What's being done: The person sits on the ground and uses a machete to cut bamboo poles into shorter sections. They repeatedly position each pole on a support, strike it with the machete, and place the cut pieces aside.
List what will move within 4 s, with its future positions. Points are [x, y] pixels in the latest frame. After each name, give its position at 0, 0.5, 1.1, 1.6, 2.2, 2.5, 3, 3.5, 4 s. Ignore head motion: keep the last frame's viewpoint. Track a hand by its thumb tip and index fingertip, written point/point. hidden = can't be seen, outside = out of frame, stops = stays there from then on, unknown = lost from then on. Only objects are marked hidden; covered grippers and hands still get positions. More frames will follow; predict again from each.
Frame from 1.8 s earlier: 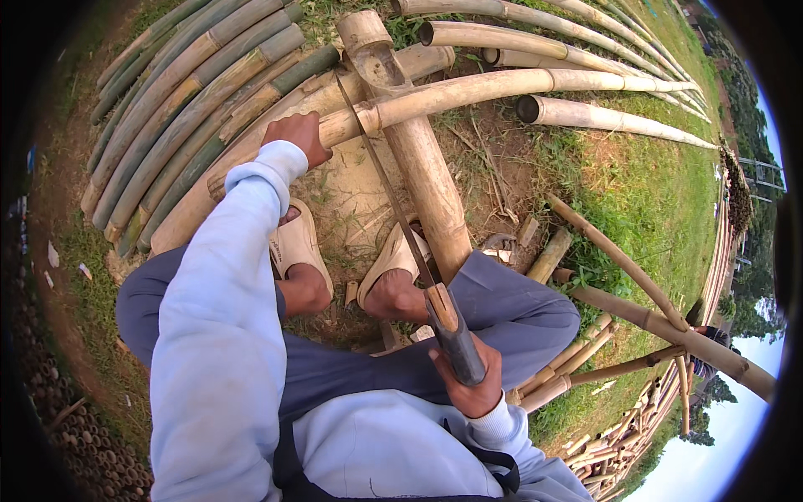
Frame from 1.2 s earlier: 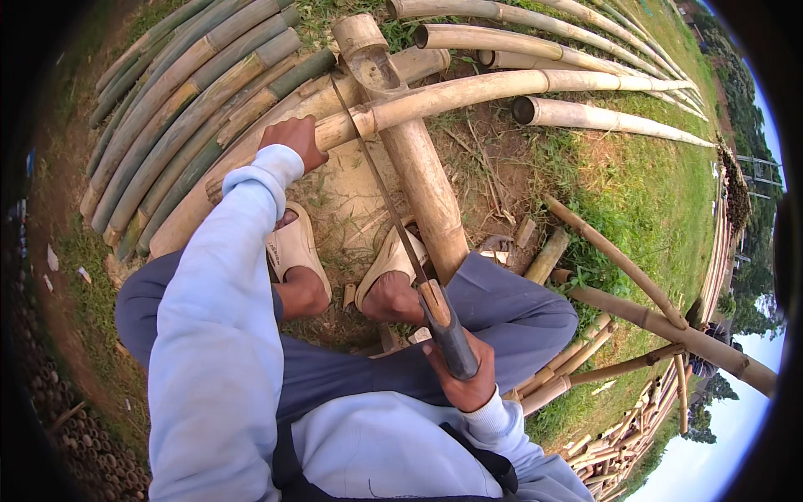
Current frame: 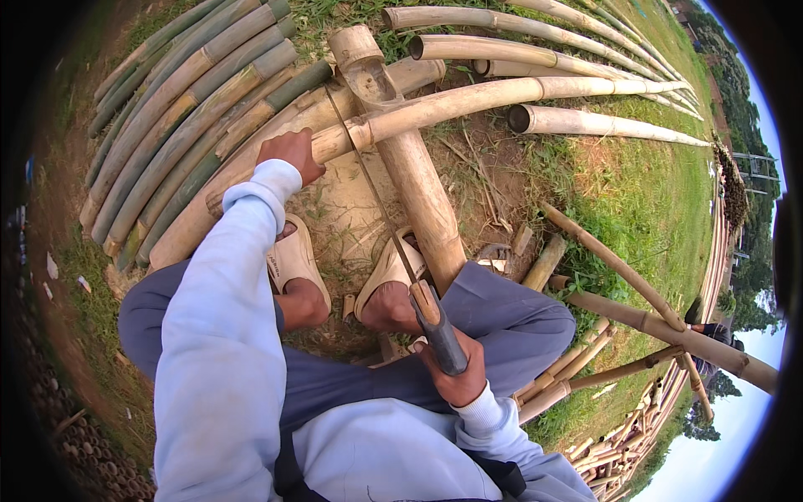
hand saw with black and wood handle: [399, 248] [372, 183] [382, 208] [372, 184] [383, 184] [561, 147] [595, 249] [523, 235] [526, 249]
long pale bamboo pole: [496, 94] [499, 92] [499, 93] [499, 93] [529, 84] stops
short bamboo offcut: hidden hidden hidden hidden [277, 140] [156, 129] [130, 274] [158, 78] [480, 91]
left hand: [316, 165]/[302, 146] [317, 161]/[303, 141] [320, 162]/[307, 140] [320, 160]/[307, 134] [285, 153]/[268, 127] [168, 140]/[156, 121] [135, 273]/[125, 265] [172, 63]/[155, 35] [507, 89]/[479, 50]
right hand: [418, 349]/[420, 329] [387, 267]/[396, 254] [395, 294]/[403, 280] [385, 265]/[394, 252] [408, 269]/[416, 262] [562, 256]/[572, 244] [571, 309]/[571, 313] [484, 277]/[498, 270] [518, 228]/[573, 202]

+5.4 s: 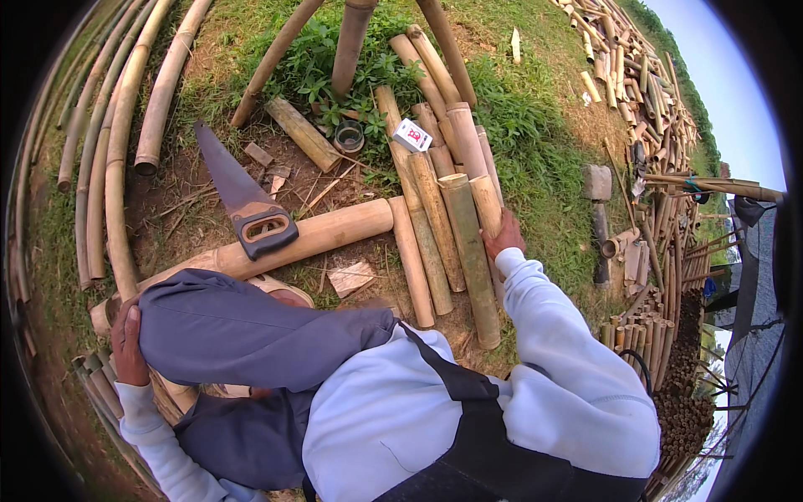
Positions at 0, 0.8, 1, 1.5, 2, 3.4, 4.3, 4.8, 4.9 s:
hand saw with black and wood handle: [242, 195] [242, 195] [242, 195] [223, 190] [212, 195] [204, 177] [208, 174] [198, 172] [201, 166]
long pale bamboo pole: [118, 144] [118, 144] [118, 144] [118, 144] [123, 133] [113, 304] [128, 313] stops
short bamboo offcut: [492, 226] [467, 225] [455, 206] [455, 206] [455, 206] hidden hidden hidden hidden
thin grey-brown bamboo measuring stick: hidden hidden hidden hidden hidden hidden [184, 355] [241, 427] [256, 477]
left hand: [127, 308]/[140, 298] [89, 335]/[86, 326] [92, 318]/[89, 315] [151, 261]/[125, 266] [148, 258]/[134, 261] [207, 458]/[191, 469] [285, 458]/[277, 473] [276, 481]/[271, 485] [272, 497]/[265, 499]
right hand: [484, 233]/[504, 208] [455, 196]/[474, 160] [380, 203]/[381, 166] [281, 250]/[264, 227] [264, 246]/[246, 222] [268, 203]/[248, 186] [282, 186]/[266, 163] stops

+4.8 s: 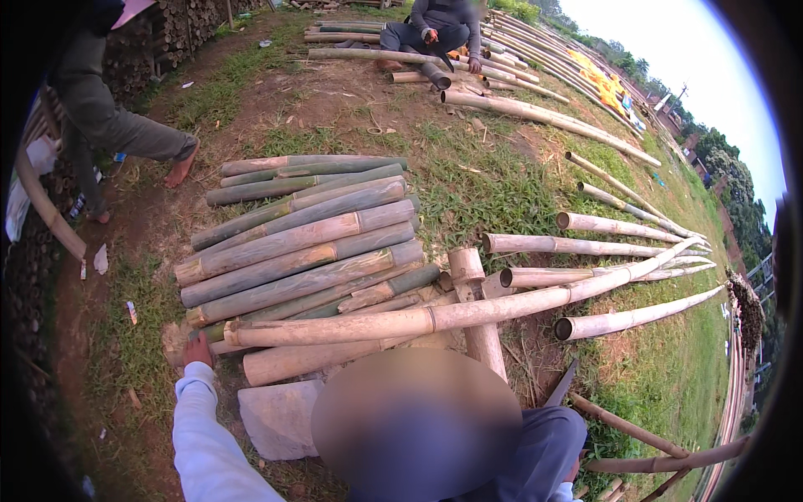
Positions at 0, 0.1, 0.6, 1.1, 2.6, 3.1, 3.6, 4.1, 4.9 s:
thin grey-brown bamboo measuring stick: [282, 343] [222, 334] [228, 354] [249, 354] [208, 414] [394, 302] [396, 302] [361, 303] [363, 310]
left hand: [207, 347]/[202, 335] [192, 336]/[190, 324] [152, 366]/[148, 353] [203, 385]/[191, 372] [132, 446]/[119, 430] [312, 337]/[305, 311] [331, 334]/[319, 307] [308, 333]/[288, 305] [321, 344]/[292, 296]
right hand: [549, 457]/[565, 444] [549, 458]/[564, 445] [550, 453]/[566, 440] [552, 444]/[563, 432] [577, 387]/[588, 354] [509, 359]/[508, 317] [501, 343]/[496, 314] [461, 328]/[452, 303] [453, 323]/[446, 297]

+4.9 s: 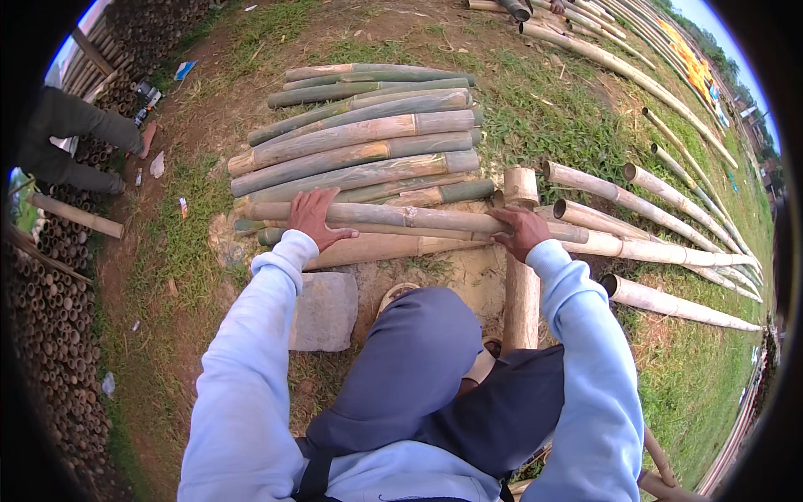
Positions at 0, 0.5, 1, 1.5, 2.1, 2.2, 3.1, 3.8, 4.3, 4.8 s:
hand saw with black and wood handle: hidden hidden hidden hidden [593, 340] [593, 340] [582, 354] [577, 353] [653, 392] [508, 310]
long pale bamboo pole: [602, 243] [602, 243] [602, 243] [589, 246] [513, 243] [509, 248] [577, 252] [601, 257] [566, 256] [567, 253]
thin grey-brown bamboo measuring stick: [412, 217] [409, 219] [415, 220] [400, 222] [316, 232] [320, 229] [357, 217] [360, 214] [339, 219] [334, 225]
left hand: [357, 236]/[336, 186] [461, 254]/[459, 209] [451, 244]/[447, 221] [421, 246]/[421, 218] [356, 258]/[366, 214] [387, 256]/[394, 219] [368, 241]/[369, 210] [370, 242]/[372, 213] [381, 247]/[383, 216] [373, 249]/[372, 221]
right hand: [495, 238]/[492, 211] [487, 240]/[483, 210] [517, 253]/[520, 217] [502, 249]/[503, 224] [406, 241]/[403, 225] [416, 249]/[414, 225] [531, 421]/[546, 417] [509, 403]/[520, 400] [595, 488]/[612, 470] [497, 386]/[507, 383]

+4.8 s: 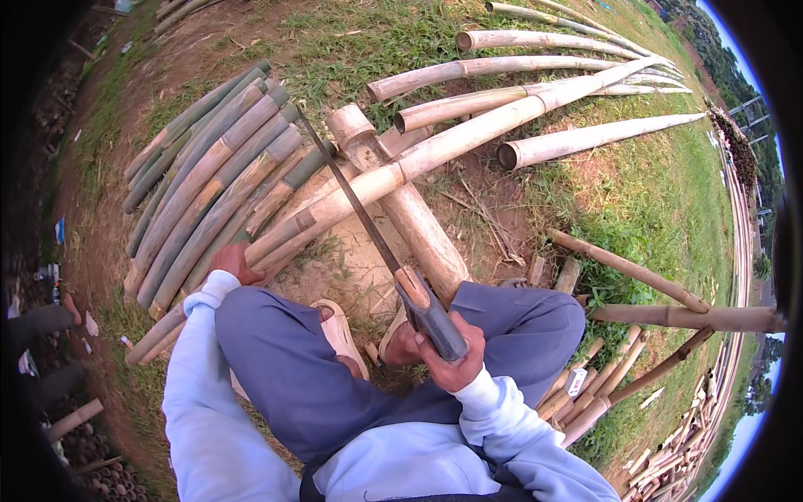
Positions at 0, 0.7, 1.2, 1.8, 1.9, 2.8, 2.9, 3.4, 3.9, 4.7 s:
hand saw with black and wood handle: [386, 255] [393, 255] [378, 234] [379, 240] [405, 286] [359, 206] [359, 203] [427, 288] [421, 299] [365, 208]
long pale bamboo pole: [420, 158] [423, 161] [421, 163] [419, 162] [415, 164] [413, 162] [411, 165] [410, 172] [411, 168] [421, 166]
thin grey-brown bamboo measuring stick: [220, 276] [238, 262] [244, 257] [242, 259] [243, 257] [239, 258] [228, 268] [196, 295] [231, 267] [237, 262]
left hand: [262, 273]/[248, 249] [293, 255]/[275, 233] [294, 257]/[277, 237] [293, 257]/[278, 234] [291, 260]/[275, 236] [295, 256]/[280, 233] [296, 257]/[280, 239] [302, 262]/[288, 247] [295, 260]/[280, 241] [295, 253]/[279, 230]
right hand: [419, 336]/[428, 327] [418, 332]/[429, 327] [401, 317]/[405, 299] [405, 322]/[404, 308] [434, 375]/[429, 358] [381, 271]/[387, 254] [377, 280]/[392, 261] [461, 383]/[468, 378] [448, 387]/[445, 364] [385, 277]/[393, 272]

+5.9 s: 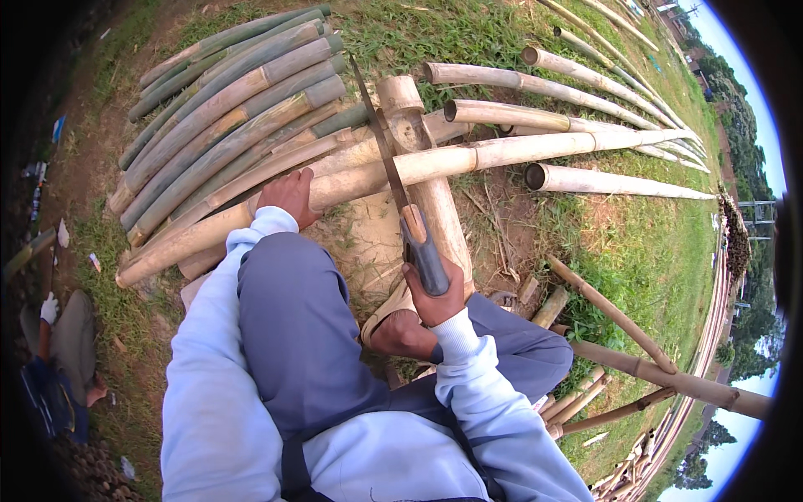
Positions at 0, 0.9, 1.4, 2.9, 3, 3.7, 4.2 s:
hand saw with black and wood handle: [398, 188] [427, 287] [412, 252] [406, 225] [395, 179] [391, 176] [402, 197]
right hand: [403, 267]/[410, 256] [446, 390]/[447, 372] [421, 346]/[425, 327] [421, 310]/[424, 303] [403, 255]/[408, 248] [400, 254]/[404, 242] [409, 273]/[414, 266]

